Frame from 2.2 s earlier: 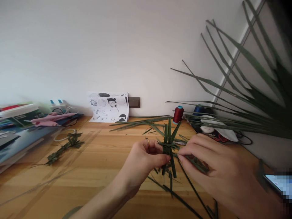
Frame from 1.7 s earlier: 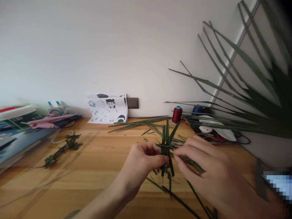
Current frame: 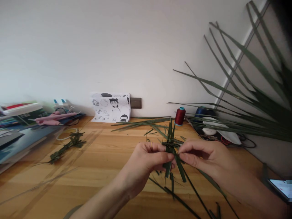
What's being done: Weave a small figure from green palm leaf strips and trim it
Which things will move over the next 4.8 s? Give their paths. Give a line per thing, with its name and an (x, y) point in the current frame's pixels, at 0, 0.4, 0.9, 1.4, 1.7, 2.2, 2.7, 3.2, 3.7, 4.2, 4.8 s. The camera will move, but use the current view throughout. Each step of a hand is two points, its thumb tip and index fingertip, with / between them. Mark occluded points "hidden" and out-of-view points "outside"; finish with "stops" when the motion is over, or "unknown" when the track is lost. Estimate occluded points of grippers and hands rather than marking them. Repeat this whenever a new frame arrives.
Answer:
left hand: (175, 155)/(175, 160) (177, 156)/(173, 157) (180, 162)/(174, 158) (180, 164)/(176, 158) (181, 164)/(177, 159) (180, 164)/(175, 155) (181, 165)/(174, 156) (178, 158)/(172, 156) (177, 157)/(173, 156) (177, 158)/(173, 159) (176, 154)/(175, 159)
right hand: (181, 154)/(178, 160) (181, 152)/(178, 155) (186, 154)/(182, 159) (188, 155)/(182, 161) (186, 156)/(181, 162) (188, 154)/(182, 159) (186, 155)/(183, 161) (183, 154)/(181, 159) (181, 154)/(180, 161) (181, 155)/(180, 163) (182, 153)/(180, 160)

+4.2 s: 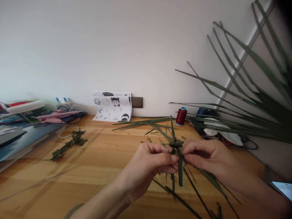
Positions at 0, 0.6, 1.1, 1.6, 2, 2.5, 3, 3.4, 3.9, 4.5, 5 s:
left hand: (180, 158)/(176, 158) (179, 153)/(177, 159) (179, 155)/(179, 160) (176, 152)/(176, 151) (179, 157)/(175, 155) (179, 158)/(170, 156) (180, 159)/(172, 155) (180, 161)/(173, 158) (181, 160)/(173, 157) (180, 157)/(175, 157) (180, 159)/(172, 157)
right hand: (183, 155)/(182, 162) (185, 153)/(182, 159) (183, 155)/(181, 161) (186, 150)/(181, 151) (186, 152)/(182, 154) (188, 153)/(183, 156) (189, 154)/(183, 159) (192, 158)/(182, 162) (196, 163)/(184, 168) (185, 152)/(180, 156) (183, 154)/(179, 158)

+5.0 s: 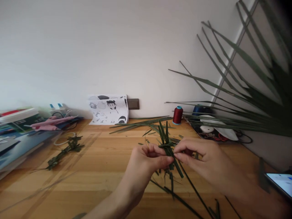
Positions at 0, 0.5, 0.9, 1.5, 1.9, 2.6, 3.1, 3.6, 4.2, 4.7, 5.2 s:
left hand: (174, 158)/(167, 157) (172, 154)/(167, 151) (172, 154)/(169, 154) (166, 149)/(171, 154) (169, 151)/(173, 155) (168, 152)/(172, 159) (165, 150)/(173, 162) (168, 151)/(173, 163) (171, 155)/(175, 164) (171, 155)/(174, 165) (168, 151)/(173, 155)
right hand: (178, 154)/(174, 158) (178, 152)/(175, 154) (180, 151)/(176, 154) (177, 149)/(173, 151) (180, 150)/(176, 153) (179, 149)/(175, 153) (181, 151)/(176, 154) (179, 150)/(177, 156) (178, 153)/(178, 160) (184, 154)/(180, 157) (181, 153)/(178, 155)

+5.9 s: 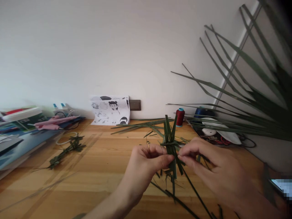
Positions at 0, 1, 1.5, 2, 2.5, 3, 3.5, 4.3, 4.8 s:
woven green palm leaf figure: (171, 147) (172, 148) (171, 146) (171, 145) (166, 141) (165, 144) (166, 146) (165, 147) (161, 146)
left hand: (175, 157)/(172, 159) (170, 152)/(175, 159) (168, 151)/(174, 155) (174, 156)/(175, 155) (167, 150)/(166, 154) (171, 153)/(167, 154) (175, 155)/(174, 156) (174, 155)/(175, 153) (163, 141)/(163, 138)
right hand: (185, 156)/(183, 159) (182, 153)/(178, 155) (183, 154)/(180, 153) (185, 156)/(183, 158) (190, 150)/(191, 151) (177, 150)/(178, 156) (176, 146)/(177, 155) (177, 143)/(174, 149) (170, 149)/(168, 153)

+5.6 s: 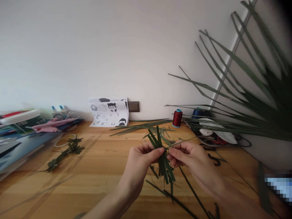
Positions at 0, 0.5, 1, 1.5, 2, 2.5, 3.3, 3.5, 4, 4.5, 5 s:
woven green palm leaf figure: (162, 153) (160, 149) (162, 148) (168, 156) (168, 158) (169, 159) (168, 157) (166, 151) (163, 143) (162, 159) (162, 159)
left hand: (164, 148)/(166, 151) (163, 152)/(161, 142) (162, 148)/(158, 140) (165, 152)/(164, 151) (164, 149)/(161, 155) (165, 151)/(163, 156) (164, 151)/(163, 152) (162, 149)/(161, 150) (160, 146)/(158, 145) (166, 153)/(165, 153) (165, 152)/(164, 154)
right hand: (168, 149)/(169, 153) (201, 118)/(198, 118) (172, 144)/(172, 150) (172, 151)/(167, 147) (169, 153)/(168, 156) (168, 153)/(168, 156) (169, 147)/(169, 150) (179, 132)/(171, 140) (168, 147)/(168, 150) (167, 158)/(167, 160) (167, 152)/(168, 158)

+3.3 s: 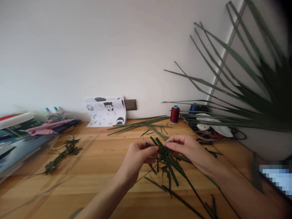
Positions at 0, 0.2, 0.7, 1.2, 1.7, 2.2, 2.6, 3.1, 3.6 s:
woven green palm leaf figure: (165, 154) (163, 148) (160, 140) (159, 155) (159, 156) (159, 157) (159, 156) (159, 145) (154, 138)
left hand: (161, 148)/(160, 149) (159, 146)/(158, 147) (157, 143)/(154, 142) (162, 149)/(161, 150) (161, 148)/(161, 150) (164, 153)/(163, 154) (163, 152)/(161, 154) (141, 131)/(149, 134) (155, 143)/(153, 144)
right hand: (166, 144)/(165, 147) (174, 129)/(168, 137) (165, 143)/(164, 146) (164, 155)/(163, 157) (164, 148)/(164, 154) (163, 148)/(166, 153) (164, 151)/(161, 148) (167, 139)/(166, 139) (175, 129)/(171, 129)

